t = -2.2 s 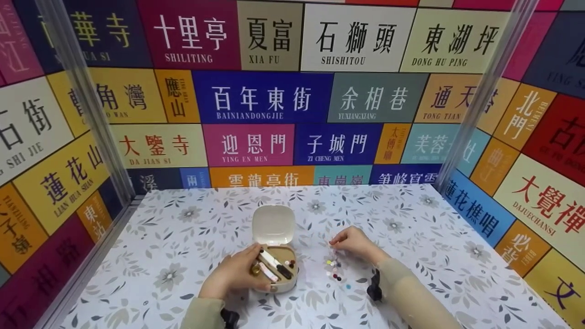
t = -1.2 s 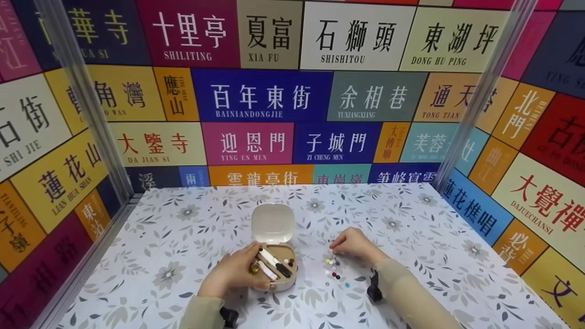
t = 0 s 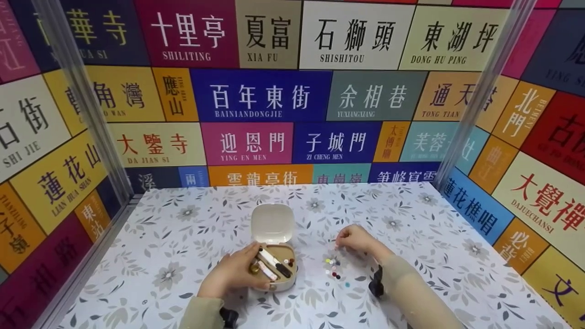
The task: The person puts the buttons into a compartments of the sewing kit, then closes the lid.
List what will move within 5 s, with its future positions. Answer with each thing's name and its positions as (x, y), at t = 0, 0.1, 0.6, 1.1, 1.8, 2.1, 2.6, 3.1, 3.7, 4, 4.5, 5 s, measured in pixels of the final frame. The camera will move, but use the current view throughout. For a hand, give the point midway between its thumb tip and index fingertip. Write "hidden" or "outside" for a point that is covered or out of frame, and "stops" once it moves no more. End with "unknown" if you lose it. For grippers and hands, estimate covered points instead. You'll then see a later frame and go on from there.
light pink button: (337, 246) (337, 244) (338, 241) (334, 240) (329, 241) (325, 241) (320, 244) (315, 244) (308, 245) (304, 245) (299, 248) (294, 251)
right hand: (343, 239) (343, 237) (344, 234) (340, 234) (335, 235) (332, 234) (326, 237) (321, 238) (314, 239) (310, 239) (305, 241) (299, 245)

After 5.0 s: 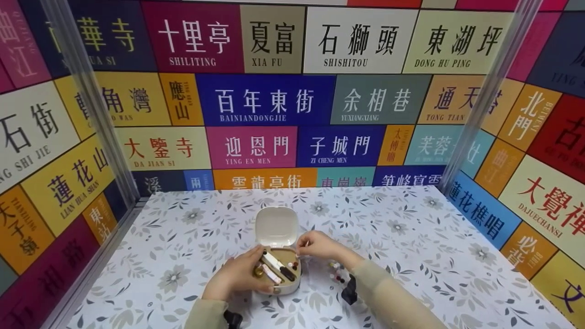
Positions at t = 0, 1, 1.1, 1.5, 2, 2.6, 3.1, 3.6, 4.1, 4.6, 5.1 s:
purple button: (338, 266) (338, 266) (338, 266) (338, 266) (338, 266) (338, 266) (340, 264) (340, 263) (342, 255) (340, 246) (338, 243)
right hand: (304, 249) (300, 253) (300, 253) (300, 251) (327, 243) (347, 257) (348, 262) (348, 259) (349, 247) (346, 239) (344, 236)

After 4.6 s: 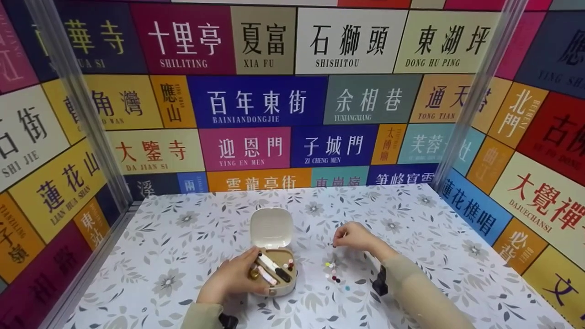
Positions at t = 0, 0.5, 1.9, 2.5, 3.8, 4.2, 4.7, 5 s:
purple button: (335, 246) (333, 243) (312, 248) (297, 251) (286, 262) stops
right hand: (341, 239) (339, 236) (317, 241) (303, 243) (291, 254) (294, 251) (319, 246) (334, 250)

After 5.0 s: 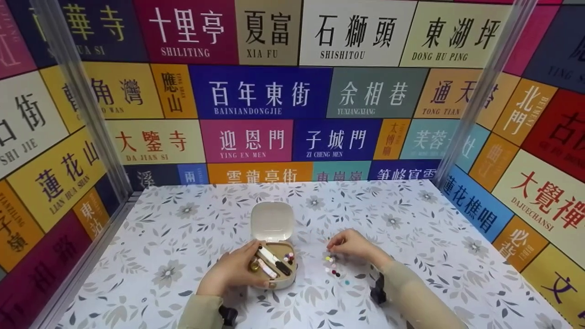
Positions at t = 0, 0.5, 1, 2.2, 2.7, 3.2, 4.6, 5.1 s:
pale pinkish-white button: (333, 266) (333, 266) (332, 265) (334, 260) (335, 254) (338, 248) (329, 245) (320, 247)
right hand: (335, 244) (339, 254) (338, 260) (340, 252) (341, 247) (343, 242) (334, 240) (326, 240)

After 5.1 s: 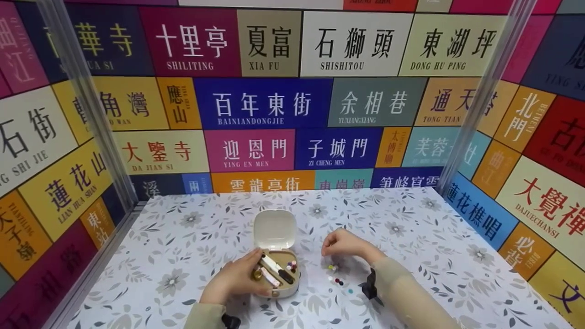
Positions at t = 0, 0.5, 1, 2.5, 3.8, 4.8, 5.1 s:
pale pinkish-white button: (323, 255) (312, 253) (302, 253) (292, 258) stops
right hand: (328, 249) (317, 247) (307, 248) (296, 252) (330, 254) (356, 284) (356, 286)

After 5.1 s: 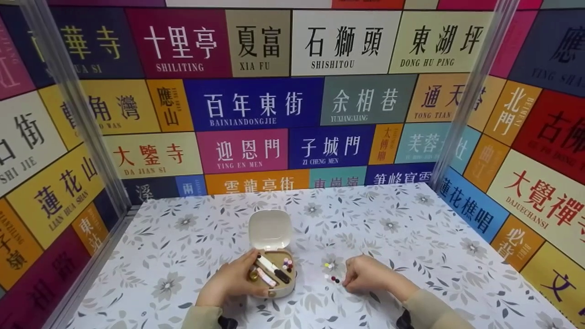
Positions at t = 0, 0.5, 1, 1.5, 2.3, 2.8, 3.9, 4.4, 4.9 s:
turquoise button: (345, 287) (344, 287) (337, 268) (334, 255) (331, 249) (329, 247) (310, 252) (299, 254) (291, 256)
right hand: (352, 283) (350, 280) (343, 263) (340, 249) (337, 242) (334, 240) (314, 245) (304, 247) (295, 249)

